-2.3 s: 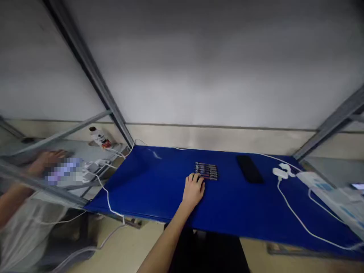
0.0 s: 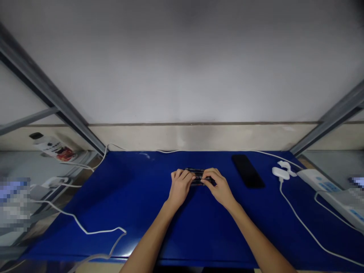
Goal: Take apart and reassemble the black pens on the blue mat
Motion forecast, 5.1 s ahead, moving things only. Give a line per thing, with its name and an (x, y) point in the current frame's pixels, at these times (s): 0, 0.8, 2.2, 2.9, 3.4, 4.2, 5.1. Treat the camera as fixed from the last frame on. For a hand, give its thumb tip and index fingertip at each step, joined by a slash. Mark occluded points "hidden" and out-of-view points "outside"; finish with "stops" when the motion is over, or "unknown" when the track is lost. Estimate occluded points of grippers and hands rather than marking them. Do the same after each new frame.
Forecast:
black pen with red refill: (197, 178) (196, 177) (184, 172) (191, 177) stops
gray pen grip and tip section: hidden (204, 179) (220, 170) hidden hidden (240, 182) (240, 182)
left hand: (194, 177)/(195, 177) (194, 177)/(195, 177) (184, 171)/(183, 176) (195, 176)/(190, 179) (190, 172)/(188, 178) stops
right hand: (203, 179)/(203, 178) (205, 177)/(204, 165) (218, 168)/(222, 170) (206, 175)/(207, 184) (209, 172)/(211, 182) (208, 174)/(206, 176) (209, 172)/(209, 183)

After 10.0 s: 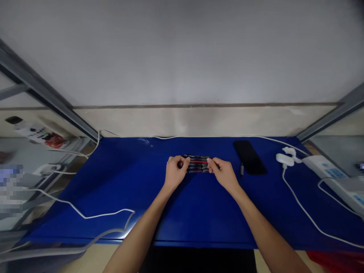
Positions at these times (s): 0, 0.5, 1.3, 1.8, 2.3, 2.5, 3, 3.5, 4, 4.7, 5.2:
black pen with red refill: (191, 162) (191, 161) (190, 160) (192, 164) (187, 158) (190, 160) (192, 162) (196, 166) (179, 155) (168, 152) (177, 154)
gray pen grip and tip section: (242, 170) (242, 170) (242, 170) (242, 170) (231, 165) (227, 163) (217, 159) (212, 162) (215, 160) hidden hidden
left hand: (189, 158)/(186, 166) (189, 159)/(187, 167) (187, 157)/(186, 166) (195, 164)/(194, 167) (189, 160)/(189, 162) (192, 161)/(192, 163) (193, 163)/(194, 164) (198, 167)/(198, 167) (181, 154)/(182, 158) (170, 151)/(171, 155) (178, 154)/(178, 158)
right hand: (208, 159)/(209, 169) (209, 159)/(210, 170) (208, 160)/(208, 165) (206, 163)/(205, 167) (235, 168)/(241, 169) (229, 166)/(227, 161) (220, 159)/(218, 156) (214, 163)/(210, 161) (220, 159)/(218, 156) (159, 238)/(160, 244) (175, 213)/(179, 218)

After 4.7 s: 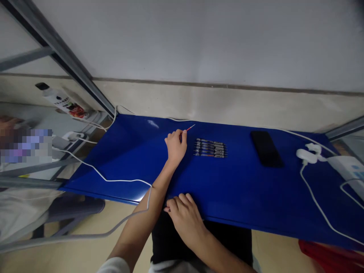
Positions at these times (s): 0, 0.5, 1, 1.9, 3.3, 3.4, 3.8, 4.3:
black pen with red refill: (183, 133) (191, 136) (190, 137) (193, 139) (205, 144) (205, 145) (205, 144) (207, 147)
small metal pen spring: (180, 191) (180, 191) (188, 189) (202, 186) (221, 145) (220, 145) (220, 145) hidden
left hand: (185, 132)/(185, 137) (192, 135)/(191, 140) (192, 136)/(191, 141) (194, 138)/(193, 142) (206, 145)/(204, 147) (206, 145)/(203, 146) (206, 145)/(203, 146) (209, 148)/(205, 149)
right hand: (169, 207)/(170, 211) (185, 188)/(189, 193) (189, 187)/(191, 182) (210, 183)/(207, 187) (225, 146)/(223, 144) (225, 146)/(222, 144) (224, 146)/(222, 144) (221, 149)/(218, 147)

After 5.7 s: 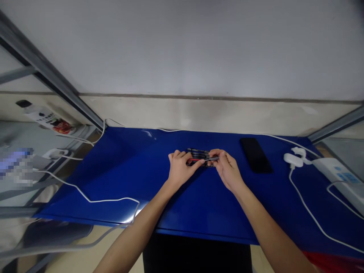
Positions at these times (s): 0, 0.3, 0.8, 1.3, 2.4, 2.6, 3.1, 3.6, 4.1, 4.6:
black pen with red refill: (195, 160) (194, 158) (199, 160) (200, 160) (202, 160) (203, 159) (206, 161) (205, 161) (206, 161) (207, 164)
left hand: (203, 160)/(192, 165) (202, 159)/(190, 165) (206, 165)/(202, 161) (205, 165)/(203, 157) (199, 160)/(199, 159) (202, 162)/(199, 158) (202, 165)/(204, 162) (204, 165)/(203, 156) (204, 165)/(205, 160) (206, 168)/(207, 160)
right hand: (221, 151)/(211, 156) (223, 150)/(213, 154) (208, 157)/(201, 159) (207, 161)/(201, 157) (208, 162)/(207, 161) (209, 160)/(207, 164) (210, 160)/(209, 166) (209, 161)/(207, 163) (210, 162)/(208, 166) (211, 163)/(210, 170)

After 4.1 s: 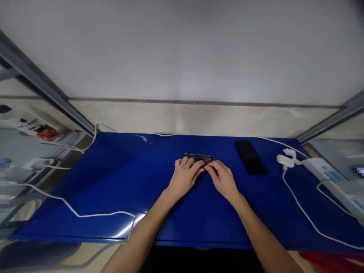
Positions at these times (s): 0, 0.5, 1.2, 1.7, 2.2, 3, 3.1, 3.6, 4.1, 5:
black pen with red refill: (204, 165) (206, 169) (195, 151) (202, 157) (204, 160) (215, 168) stops
left hand: (203, 170)/(203, 165) (204, 173)/(205, 165) (191, 146)/(192, 147) (198, 157)/(198, 155) (202, 163)/(199, 168) (205, 162)/(219, 175) (203, 160)/(218, 175) (201, 159)/(219, 176) (202, 161)/(218, 175) (204, 165)/(218, 177)
right hand: (208, 167)/(206, 171) (210, 168)/(209, 175) (207, 153)/(202, 147) (213, 155)/(210, 158) (218, 152)/(214, 154) (229, 147)/(230, 161) stops

